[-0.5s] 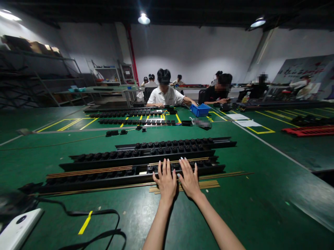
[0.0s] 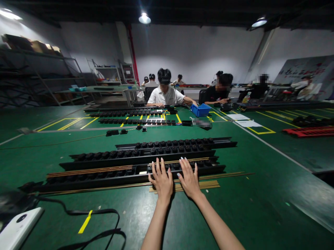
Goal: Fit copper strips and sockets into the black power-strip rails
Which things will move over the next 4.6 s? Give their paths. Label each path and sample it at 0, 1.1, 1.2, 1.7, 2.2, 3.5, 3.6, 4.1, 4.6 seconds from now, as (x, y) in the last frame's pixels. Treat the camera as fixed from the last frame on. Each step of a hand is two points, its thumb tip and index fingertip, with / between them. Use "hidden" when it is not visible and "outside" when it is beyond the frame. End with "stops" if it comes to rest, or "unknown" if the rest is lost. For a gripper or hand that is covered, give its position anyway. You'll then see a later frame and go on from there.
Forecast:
left hand: (168, 169)/(163, 159) (160, 168)/(154, 159) (160, 168)/(154, 159) (163, 168)/(158, 158) (167, 169)/(164, 158) (179, 173)/(178, 161) stops
right hand: (180, 173)/(180, 160) (180, 173)/(180, 161) (180, 173)/(180, 161) (179, 173)/(180, 161) (180, 173)/(180, 160) (184, 174)/(180, 161) (184, 174)/(180, 161) (185, 171)/(183, 159) (189, 168)/(190, 157)

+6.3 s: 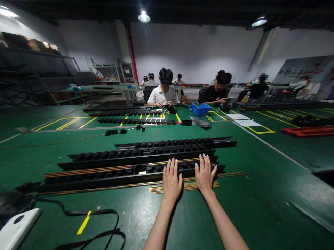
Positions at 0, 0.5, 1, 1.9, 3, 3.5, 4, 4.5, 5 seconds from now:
left hand: (179, 174)/(177, 160) (178, 173)/(177, 161) (178, 174)/(177, 160) (178, 173)/(177, 160) (178, 174)/(177, 161) (178, 175)/(177, 160) (177, 173)/(173, 160) (171, 171)/(168, 160) (166, 170)/(163, 159)
right hand: (197, 165)/(201, 155) (200, 165)/(206, 155) (200, 164)/(206, 155) (193, 166)/(197, 155) (182, 172)/(181, 159) stops

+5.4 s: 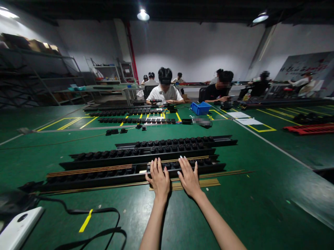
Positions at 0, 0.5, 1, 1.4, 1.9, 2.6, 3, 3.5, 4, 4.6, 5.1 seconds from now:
left hand: (164, 168)/(159, 158) (160, 167)/(155, 158) (158, 167)/(150, 159) (165, 168)/(159, 158) (173, 170)/(171, 158) (182, 172)/(178, 160) (181, 173)/(179, 160) (181, 173)/(178, 160) (196, 193)/(200, 184) (192, 189)/(195, 182) (179, 178)/(181, 178)

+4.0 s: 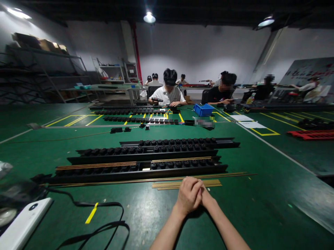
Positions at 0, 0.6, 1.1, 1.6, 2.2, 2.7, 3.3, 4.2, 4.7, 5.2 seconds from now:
short copper strip: hidden hidden (187, 180) (186, 173) (185, 162) (184, 161) (183, 161) (182, 161) (178, 162) (181, 162)
left hand: (198, 191)/(203, 183) (195, 187)/(198, 181) (183, 176)/(184, 176) (178, 173)/(179, 173) (175, 171)/(176, 159) stops
right hand: (186, 186)/(183, 185) (187, 188)/(186, 191) (187, 182)/(185, 181) (194, 174)/(190, 170) (193, 163)/(190, 160) (192, 161)/(189, 159) (191, 161)/(188, 159) (191, 170)/(187, 159) (177, 167)/(180, 154) (181, 167)/(184, 154)

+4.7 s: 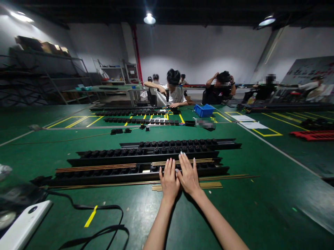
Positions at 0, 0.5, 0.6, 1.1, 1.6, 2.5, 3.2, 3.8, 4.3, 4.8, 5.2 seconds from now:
right hand: (177, 170)/(180, 156) (181, 170)/(184, 156) (181, 171)/(184, 157) (189, 169)/(192, 156) (195, 168)/(197, 156) (204, 166)/(206, 155) (205, 166)/(208, 155) (203, 167)/(206, 156) (198, 168)/(202, 156) (193, 170)/(196, 158) (189, 171)/(192, 158)

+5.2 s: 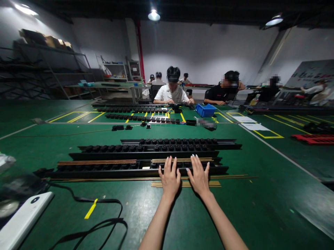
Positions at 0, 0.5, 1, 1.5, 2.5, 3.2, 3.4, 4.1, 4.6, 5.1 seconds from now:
left hand: (177, 169)/(177, 158) (177, 170)/(177, 158) (179, 170)/(179, 158) (191, 174)/(187, 160) (178, 170)/(176, 158) (170, 167)/(167, 157) (169, 167)/(165, 157) (164, 166)/(159, 156) (165, 166)/(159, 157) (168, 167)/(163, 157)

